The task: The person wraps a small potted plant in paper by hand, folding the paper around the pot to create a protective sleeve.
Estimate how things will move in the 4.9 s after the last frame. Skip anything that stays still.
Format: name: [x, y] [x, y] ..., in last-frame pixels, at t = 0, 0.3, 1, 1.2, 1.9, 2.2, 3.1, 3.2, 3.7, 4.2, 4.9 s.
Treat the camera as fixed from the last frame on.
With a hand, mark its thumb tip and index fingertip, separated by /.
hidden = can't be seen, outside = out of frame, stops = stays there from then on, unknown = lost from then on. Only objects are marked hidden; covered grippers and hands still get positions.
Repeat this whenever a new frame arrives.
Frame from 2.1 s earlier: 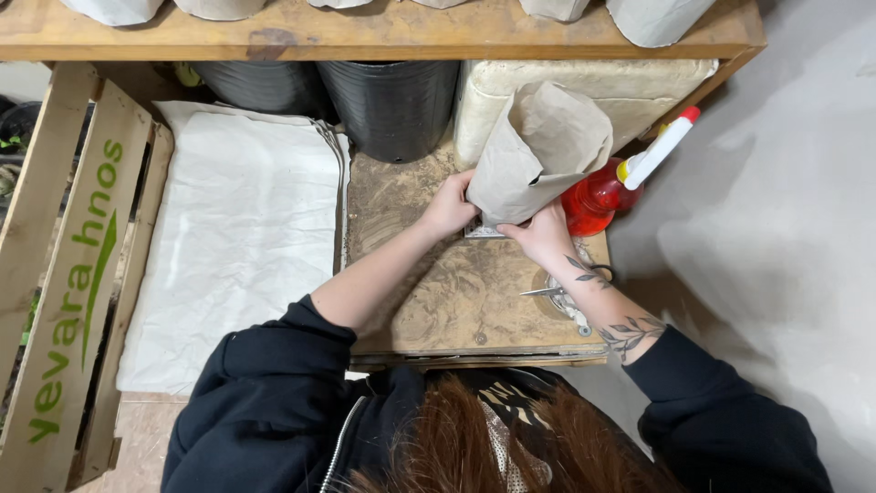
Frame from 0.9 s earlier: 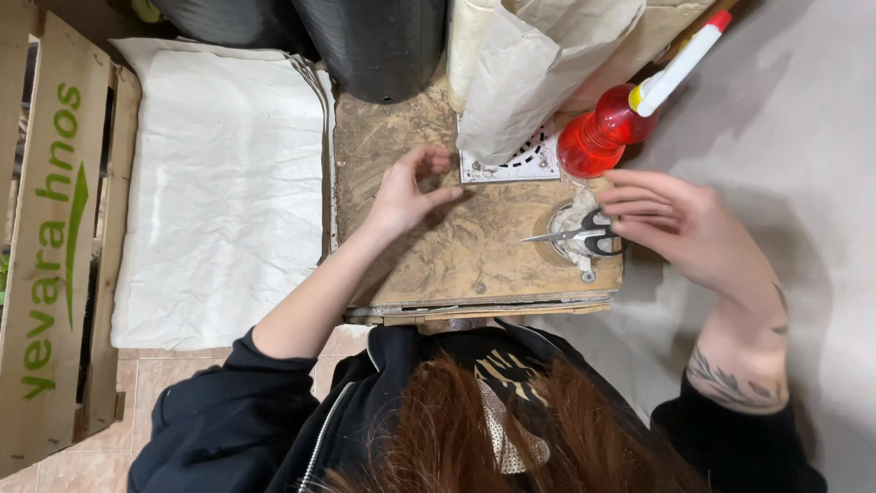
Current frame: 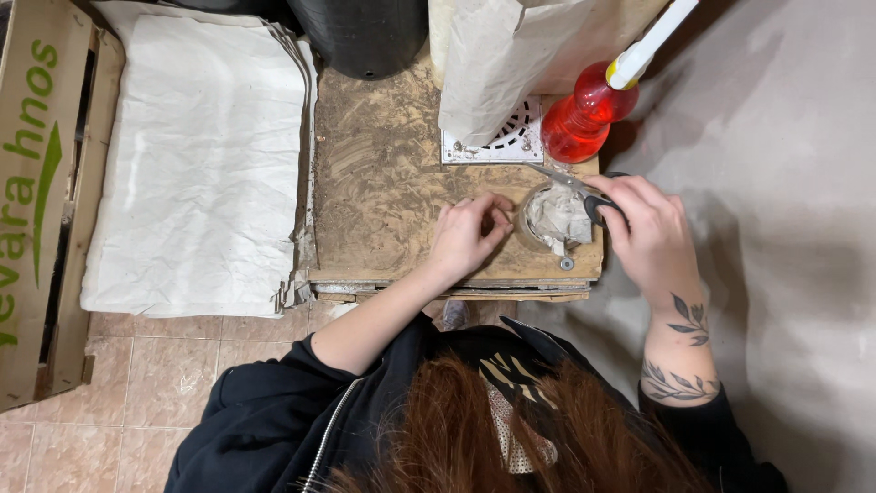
black-handled scissors: [580, 190] [579, 220] [561, 209] [560, 211] [608, 225] [580, 238] [529, 222] [528, 222] [526, 224] [531, 224] [552, 214]
left hand: [509, 232]/[511, 212] [509, 229]/[510, 222] [506, 237]/[503, 233] [501, 246]/[498, 242] [504, 241]/[499, 238] [498, 237]/[495, 237] [493, 240]/[495, 238] [494, 241]/[496, 238] [499, 239]/[496, 234] [499, 237]/[495, 237] [478, 223]/[477, 202]
right hand: [602, 210]/[586, 181] [578, 262]/[582, 185] [549, 255]/[560, 186] [553, 257]/[559, 192] [609, 270]/[633, 202] [605, 271]/[607, 233] [558, 204]/[553, 210] [552, 205]/[552, 215] [556, 197]/[550, 212] [572, 211]/[568, 221] [595, 193]/[572, 194]

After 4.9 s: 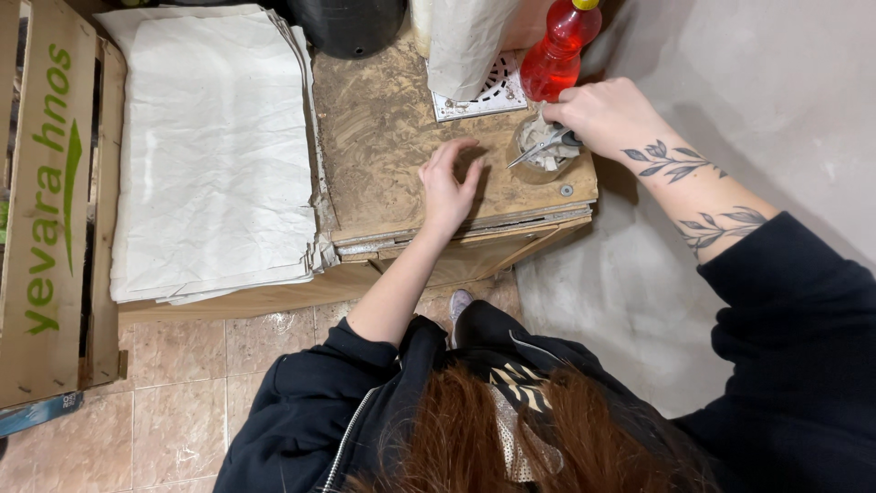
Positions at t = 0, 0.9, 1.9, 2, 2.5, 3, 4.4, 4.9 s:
paper-wrapped potted plant: [469, 44] [469, 44] [469, 44] [469, 44] [494, 31] [489, 56] [478, 70] [478, 73]
piece of clear tape: hidden [530, 112] [505, 28] [502, 30] outside outside outside outside
left hand: [482, 161]/[477, 142] [528, 144]/[513, 100] [501, 66]/[502, 7] [501, 64]/outside outside outside outside outside
right hand: [580, 115]/[560, 121] [539, 122]/[537, 99] [512, 42]/[516, 38] [509, 43]/[513, 38] outside outside outside outside

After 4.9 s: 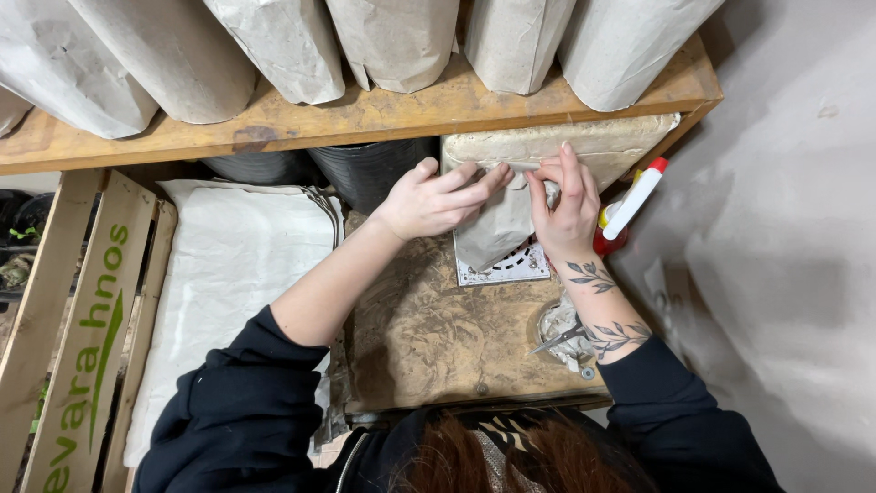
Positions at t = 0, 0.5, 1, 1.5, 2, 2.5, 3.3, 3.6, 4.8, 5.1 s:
paper-wrapped potted plant: [504, 216] [502, 214] [500, 214] [500, 214] [501, 213] [503, 215] [504, 216] [509, 215] [514, 205] [592, 183]
left hand: [476, 191]/[505, 174] [477, 209]/[509, 181] [473, 209]/[506, 182] [477, 203]/[513, 178] [470, 200]/[506, 178] [485, 219]/[508, 185] [490, 208]/[514, 177] [489, 227]/[510, 192] [480, 275]/[473, 220] [508, 266]/[534, 217]
right hand: [530, 169]/[567, 142] [520, 243]/[515, 210] [509, 245]/[510, 201] [507, 240]/[509, 196] [512, 254]/[505, 214] [522, 316]/[499, 283] [540, 365]/[518, 344] [557, 324]/[550, 282] [511, 277]/[516, 225] [552, 290]/[584, 225]

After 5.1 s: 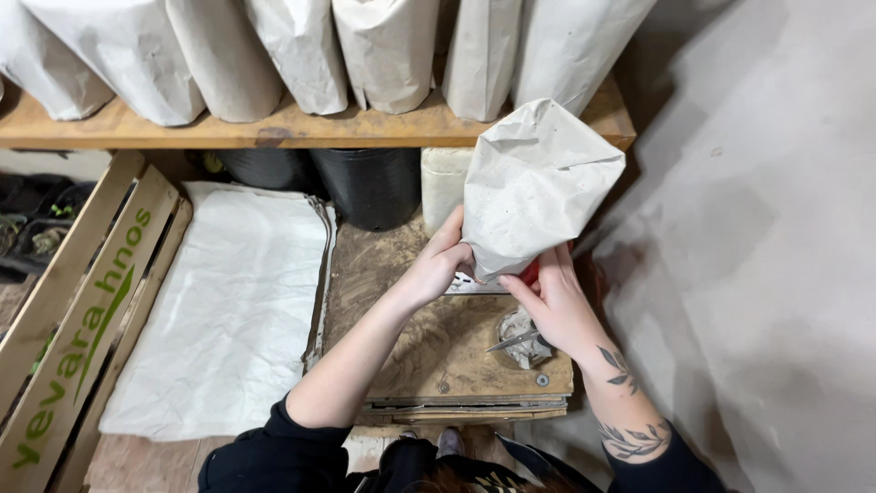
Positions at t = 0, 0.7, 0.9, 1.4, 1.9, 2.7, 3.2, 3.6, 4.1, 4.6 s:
paper-wrapped potted plant: [534, 189] [768, 98] [743, 38] [666, 28] [658, 33] [603, 91] hidden hidden hidden hidden
sheet of off-white wrapping paper: [227, 310] [227, 310] [227, 310] [227, 310] [227, 310] [227, 310] [227, 310] [202, 297] [257, 316] [232, 308]
left hand: [469, 258]/[491, 219] [622, 147]/[630, 141] [625, 124]/[631, 127] [580, 158]/[597, 162] [579, 171]/[591, 167] [407, 354]/[400, 360] [246, 437]/[220, 360] [210, 388]/[220, 358] [76, 408]/[111, 395] [69, 380]/[73, 400]
right hand: [501, 273]/[531, 226] [640, 177]/[711, 154] [637, 124]/[707, 101] [591, 111]/[646, 86] [581, 120]/[642, 89] [479, 446]/[482, 444] [385, 484]/outside [301, 463]/[325, 475] [400, 335]/[426, 277] [391, 298]/[387, 277]

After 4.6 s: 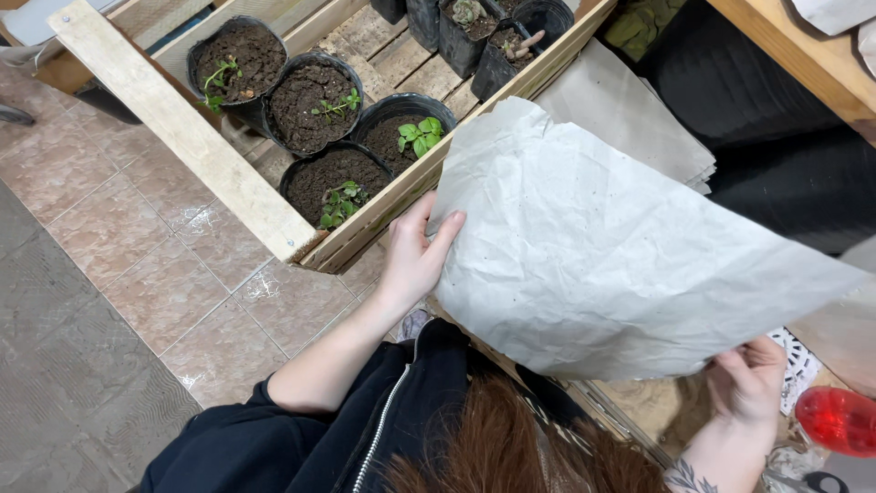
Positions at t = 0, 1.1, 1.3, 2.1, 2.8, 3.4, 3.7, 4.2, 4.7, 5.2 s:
sheet of off-white wrapping paper: [609, 253] [571, 227] [565, 223] [551, 215] stops
round black pot with a thin seedling: [312, 104] [312, 104] [312, 104] [312, 104] [312, 104] [337, 124] [337, 127] [340, 72] outside [759, 387]
left hand: [460, 213]/[445, 229] [559, 284]/[538, 220] [557, 279]/[532, 214] [367, 378]/[352, 389] [266, 112]/[253, 134] [303, 132]/[293, 143] [305, 153]/[294, 164] [280, 73]/[261, 102] outside [674, 324]/[601, 353]
right hand: [719, 351]/[727, 325] [655, 283]/[668, 281] [646, 316]/[661, 301] [680, 242]/[684, 237] [383, 65]/[391, 67] [370, 90]/[381, 109] [368, 92]/[382, 110] [392, 48]/[405, 74] outside/[632, 67] [856, 432]/[844, 483]

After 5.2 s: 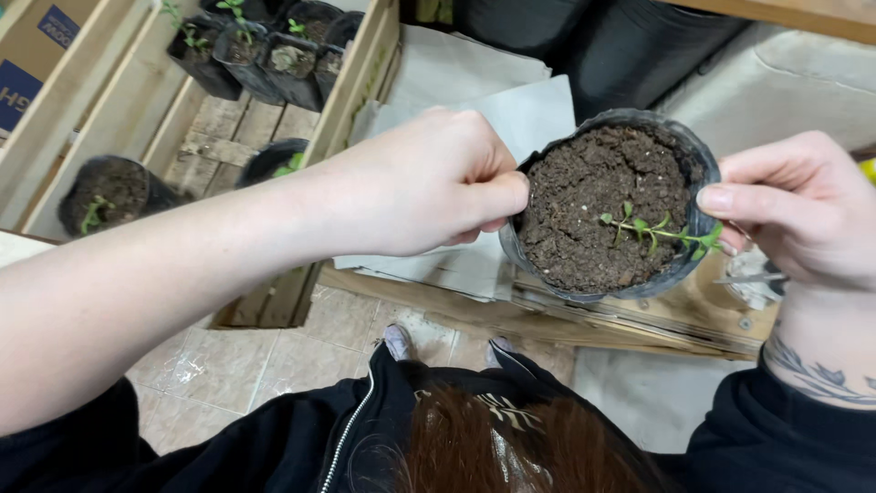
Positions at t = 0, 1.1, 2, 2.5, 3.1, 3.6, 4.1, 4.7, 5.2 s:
sheet of off-white wrapping paper: [458, 185] [458, 185] [458, 185] [458, 185] [458, 185] [458, 185] [471, 168] [545, 163] [628, 165]
round black pot with a thin seedling: [610, 205] [640, 241] [639, 232] [636, 236] [617, 241] stops
left hand: [512, 193]/[463, 242] [589, 230]/[570, 244] [629, 278]/[632, 199] [623, 281]/[630, 195] [624, 285]/[601, 205] [376, 234]/[346, 205] [376, 229]/[341, 214] [477, 220]/[453, 241] [483, 241]/[493, 242]
right hand: [703, 198]/[722, 240] [675, 243]/[673, 263] [601, 277]/[612, 232] [594, 287]/[616, 245] [608, 291]/[605, 240] [605, 196]/[603, 162] [591, 185]/[587, 168] [697, 193]/[704, 181] [678, 271]/[689, 262]

